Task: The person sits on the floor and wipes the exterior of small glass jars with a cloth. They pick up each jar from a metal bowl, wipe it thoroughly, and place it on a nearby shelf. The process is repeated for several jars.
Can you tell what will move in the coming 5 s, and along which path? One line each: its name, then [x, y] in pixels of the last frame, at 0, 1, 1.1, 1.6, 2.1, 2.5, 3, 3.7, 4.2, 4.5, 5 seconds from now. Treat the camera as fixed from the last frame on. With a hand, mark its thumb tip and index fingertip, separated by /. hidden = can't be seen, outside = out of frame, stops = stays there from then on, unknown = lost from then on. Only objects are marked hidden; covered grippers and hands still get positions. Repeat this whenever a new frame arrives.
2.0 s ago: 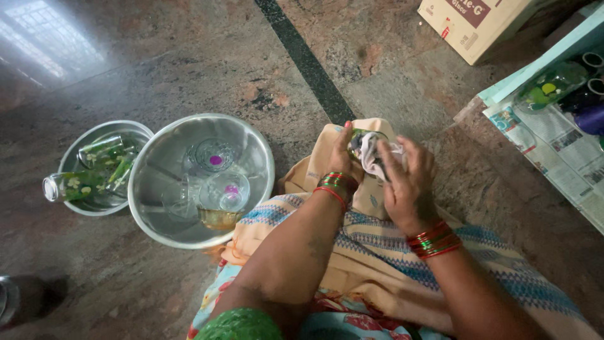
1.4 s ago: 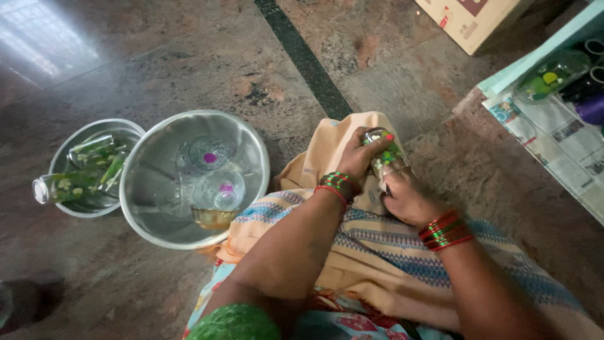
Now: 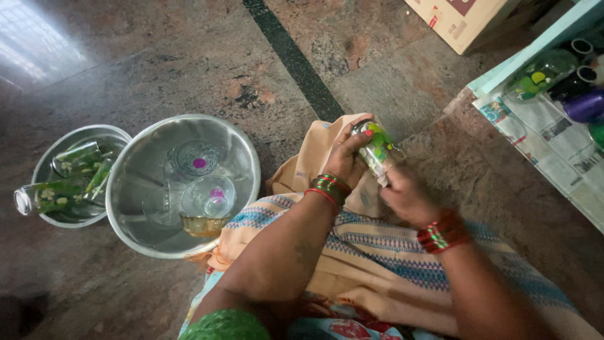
small glass with green lemon and flower print: [377, 146] [363, 159] [364, 160] [363, 150] [360, 164] [359, 165] [363, 161] [349, 148] [350, 143] [366, 156] [365, 154]
pale pink cloth with dark patch: [384, 174] [359, 195] [351, 194] [350, 199] [353, 195] [354, 195] [350, 191] [360, 169] [363, 173] [365, 195] [354, 196]
left hand: [366, 136]/[368, 120] [359, 129]/[372, 125] [359, 128]/[369, 123] [353, 127]/[364, 125] [360, 134]/[368, 130] [362, 133]/[367, 131] [361, 126]/[367, 121] [341, 119]/[351, 124] [337, 122]/[343, 122] [356, 127]/[362, 126] [360, 125]/[366, 120]
right hand: [385, 186]/[374, 160] [370, 189]/[358, 176] [361, 190]/[354, 177] [358, 191]/[355, 168] [365, 191]/[350, 176] [365, 190]/[350, 176] [359, 192]/[348, 167] [369, 182]/[363, 159] [382, 179]/[370, 158] [369, 190]/[358, 176] [364, 190]/[355, 179]

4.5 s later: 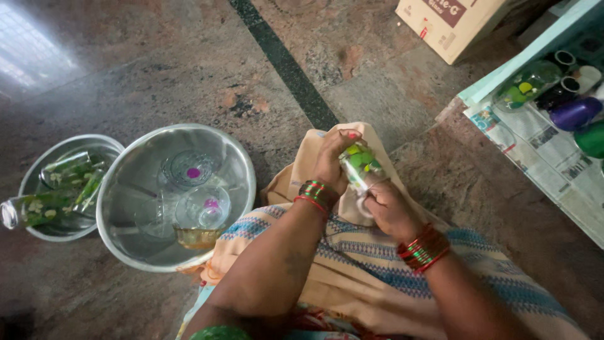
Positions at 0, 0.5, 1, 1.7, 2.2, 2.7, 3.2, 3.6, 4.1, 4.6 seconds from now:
small glass with green lemon and flower print: [361, 163] [361, 161] [366, 162] [366, 139] [378, 147] [393, 152] [388, 146] [387, 146] [381, 143] [376, 139]
pale pink cloth with dark patch: [361, 202] [349, 203] [371, 198] [431, 148] [403, 145] [416, 149] [414, 149] [408, 152] [404, 146] [398, 146]
left hand: [351, 136]/[357, 134] [355, 133]/[361, 128] [364, 140]/[374, 139] [365, 131]/[363, 125] [369, 138]/[379, 131] [383, 139]/[396, 133] [372, 132]/[393, 128] [369, 133]/[390, 131] [361, 129]/[385, 129] [362, 128]/[384, 126]
right hand: [365, 197]/[354, 183] [360, 197]/[351, 186] [380, 194]/[370, 175] [458, 149]/[472, 131] [394, 158]/[402, 129] [413, 162]/[423, 127] [409, 162]/[425, 123] [405, 161]/[417, 122] [396, 163]/[410, 129] [390, 166]/[403, 127]

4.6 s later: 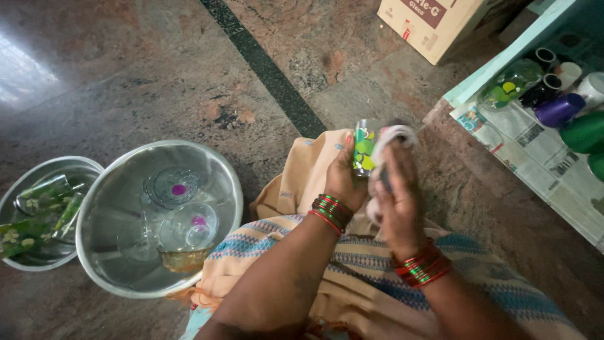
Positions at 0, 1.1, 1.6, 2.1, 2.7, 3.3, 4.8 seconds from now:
small glass with green lemon and flower print: [366, 148] [374, 150] [361, 142] [398, 172] [380, 152] [384, 197] [362, 170]
pale pink cloth with dark patch: [388, 157] [386, 200] [380, 196] [419, 184] [451, 153] [394, 218] [364, 205]
left hand: [351, 138]/[374, 135] [384, 160]/[364, 124] [376, 155]/[355, 122] [399, 196]/[404, 147] [347, 132]/[366, 138] [383, 171]/[383, 170] [355, 140]/[368, 136]
right hand: [381, 177]/[392, 137] [411, 169]/[393, 161] [404, 177]/[388, 167] [407, 164]/[406, 155] [474, 139]/[479, 125] [385, 239]/[377, 233] [358, 213]/[355, 198]

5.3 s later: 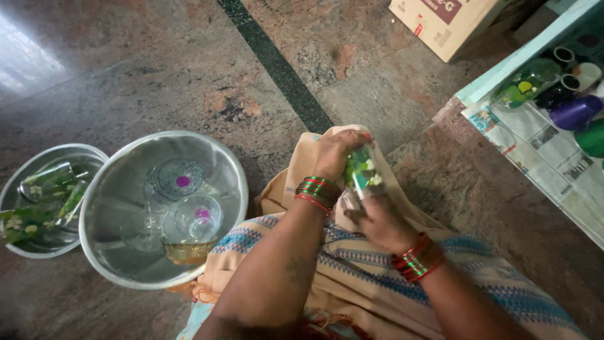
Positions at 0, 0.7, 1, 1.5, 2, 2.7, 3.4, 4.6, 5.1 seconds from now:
small glass with green lemon and flower print: [363, 172] [392, 168] [383, 133] [364, 114] [359, 121] [390, 155] [381, 144] [384, 150] [381, 143]
pale pink cloth with dark patch: [353, 204] [419, 191] [399, 126] [362, 138] [360, 144] [408, 138] [400, 155] [405, 162] [398, 186]
left hand: [363, 135]/[370, 135] [397, 176]/[403, 155] [375, 127]/[394, 127] [369, 128]/[383, 127] [350, 131]/[377, 129] [381, 144]/[399, 145] [361, 134]/[384, 132] [366, 133]/[385, 134] [387, 142]/[368, 118]
right hand: [351, 207]/[350, 186] [423, 165]/[413, 159] [395, 164]/[399, 157] [357, 182]/[354, 153] [361, 181]/[357, 159] [406, 155]/[410, 123] [391, 164]/[397, 140] [413, 155]/[409, 122] [415, 160]/[407, 154]

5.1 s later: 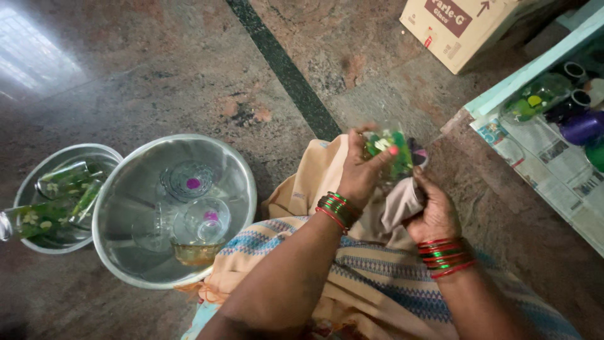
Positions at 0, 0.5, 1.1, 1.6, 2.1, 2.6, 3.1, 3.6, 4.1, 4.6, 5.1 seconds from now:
small glass with green lemon and flower print: [389, 153] [390, 156] [409, 154] [424, 183] [411, 174] [388, 158] [392, 165] [393, 166] [370, 176] stops
pale pink cloth with dark patch: [404, 196] [408, 145] [425, 179] [430, 223] [428, 196] [440, 174] [418, 184] [417, 191] [380, 226] [365, 232] [360, 215]
left hand: [395, 152]/[377, 128] [373, 153]/[377, 156] [392, 158]/[397, 159] [409, 186]/[410, 175] [414, 196]/[414, 148] [365, 140]/[374, 145] [377, 142]/[380, 150] [379, 144]/[382, 149] [341, 132]/[367, 147] [357, 141]/[370, 143] [358, 138]/[370, 140]
right hand: [421, 172]/[413, 166] [415, 169]/[413, 147] [452, 155]/[442, 138] [450, 153]/[416, 168] [433, 178]/[429, 164] [465, 154]/[453, 144] [412, 189]/[408, 163] [415, 190]/[406, 170] [381, 228]/[367, 212] [370, 221]/[360, 208] [378, 200]/[375, 211]

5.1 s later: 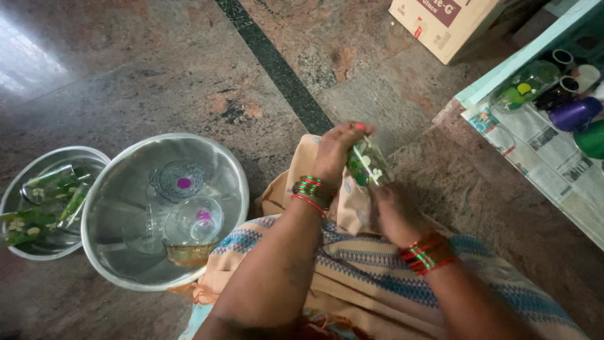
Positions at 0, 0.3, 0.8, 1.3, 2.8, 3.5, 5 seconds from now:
small glass with green lemon and flower print: [368, 164] [371, 165] [380, 162] [392, 149] [379, 148] [391, 153] [371, 143]
pale pink cloth with dark patch: [359, 208] [358, 207] [398, 206] [438, 155] [401, 150] [413, 145] [404, 170]
left hand: [357, 129]/[369, 130] [358, 133]/[368, 129] [370, 137]/[372, 136] [379, 144]/[388, 139] [366, 137]/[390, 137] [379, 144]/[393, 137] [365, 143]/[369, 136]
right hand: [377, 193]/[375, 203] [374, 202]/[364, 183] [395, 188]/[386, 166] [447, 149]/[456, 137] [394, 177]/[402, 150] [413, 157]/[419, 129] [404, 164]/[403, 157]

